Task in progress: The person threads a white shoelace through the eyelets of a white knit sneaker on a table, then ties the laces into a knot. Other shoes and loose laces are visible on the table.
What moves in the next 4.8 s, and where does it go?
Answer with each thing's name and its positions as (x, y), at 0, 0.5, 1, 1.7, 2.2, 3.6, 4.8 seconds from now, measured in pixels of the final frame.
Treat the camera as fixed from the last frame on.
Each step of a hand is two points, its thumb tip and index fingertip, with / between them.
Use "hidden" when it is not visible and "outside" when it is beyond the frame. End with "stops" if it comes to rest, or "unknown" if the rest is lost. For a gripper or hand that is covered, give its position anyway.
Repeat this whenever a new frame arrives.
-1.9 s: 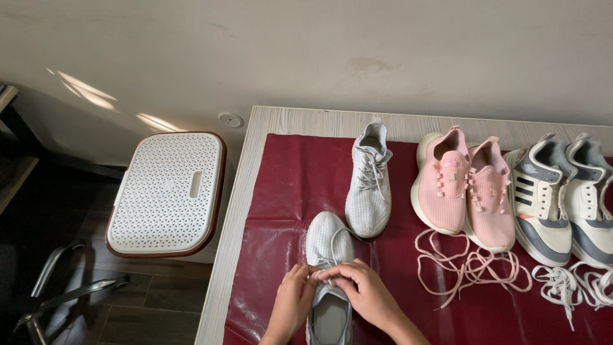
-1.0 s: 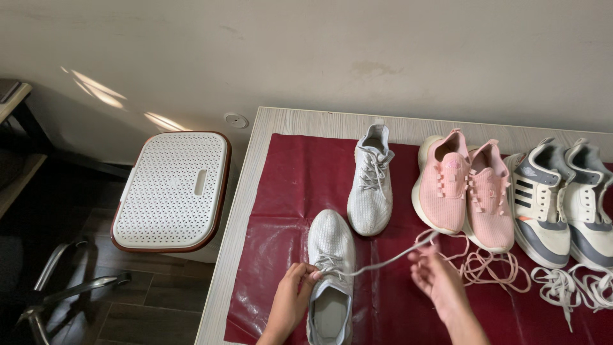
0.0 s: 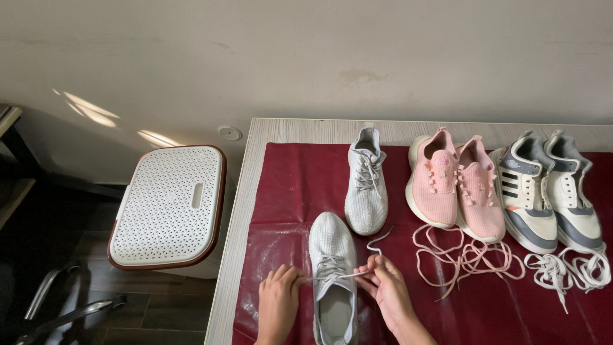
white shoelace: (337, 273) (337, 266) (329, 252) (332, 259) (331, 260) (331, 270) (330, 272)
left hand: (300, 276)/(301, 276) (301, 279)/(302, 271) (322, 258)/(319, 249) (330, 277)/(324, 269) (329, 273)/(321, 269) (308, 263)/(304, 263) (307, 264)/(302, 272)
right hand: (379, 258)/(368, 268) (355, 259)/(343, 254) (329, 264)/(328, 261) (334, 265)/(340, 260) (340, 272)/(335, 264) (356, 287)/(354, 284) (355, 291)/(359, 298)

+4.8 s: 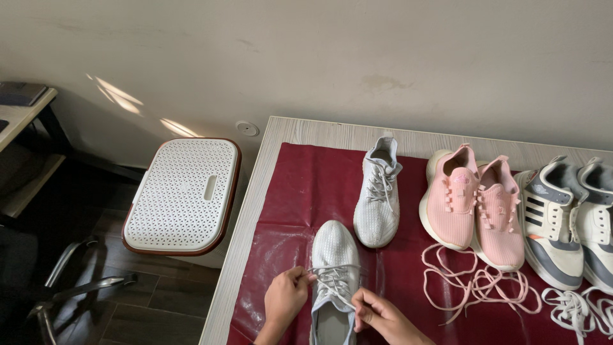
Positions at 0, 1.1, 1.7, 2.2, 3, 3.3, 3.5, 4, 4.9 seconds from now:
white shoelace: (333, 285) (329, 274) (338, 268) (334, 274) (337, 278) (336, 276) (336, 276) (338, 282) (335, 278)
left hand: (311, 274)/(306, 281) (310, 282)/(322, 275) (336, 283)/(325, 261) (330, 283)/(318, 273) (331, 281)/(328, 280) stops
right hand: (358, 308)/(360, 316) (332, 289)/(334, 285) (343, 280)/(337, 281) (334, 292)/(334, 276) (334, 286)/(335, 283) (340, 294)/(333, 285) (341, 297)/(335, 288) (344, 310)/(352, 316) (356, 309)/(359, 324)

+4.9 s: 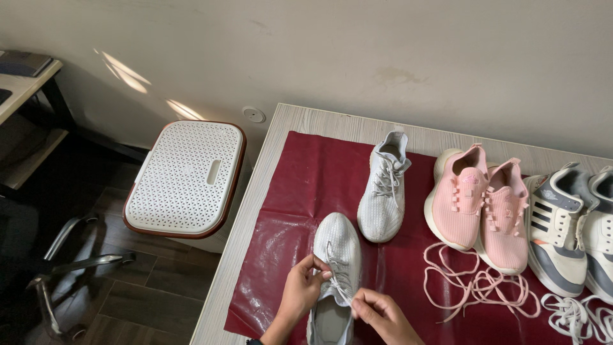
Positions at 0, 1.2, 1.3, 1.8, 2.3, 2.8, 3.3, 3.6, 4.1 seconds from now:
white knit sneaker: (334, 279) (336, 283) (334, 282) (314, 307) (315, 309) (322, 290) (336, 212) (342, 193) (342, 188)
white shoelace: (336, 271) (334, 273) (334, 273) (321, 299) (318, 297) (325, 280) (339, 197) (345, 180) (345, 174)
left hand: (329, 272)/(327, 272) (313, 293)/(312, 273) (310, 298)/(311, 277) (308, 332)/(296, 318) outside/(281, 297) (320, 344)/(282, 286) (344, 251)/(303, 214) (350, 229)/(312, 196) (338, 246)/(312, 191)
right hand: (357, 303)/(358, 318) (344, 319)/(353, 292) (348, 310)/(355, 300) (336, 276)/(326, 278) (323, 262)/(328, 235) (331, 319)/(339, 293) (343, 228)/(357, 213) (344, 205)/(359, 194) (396, 215)/(410, 201)

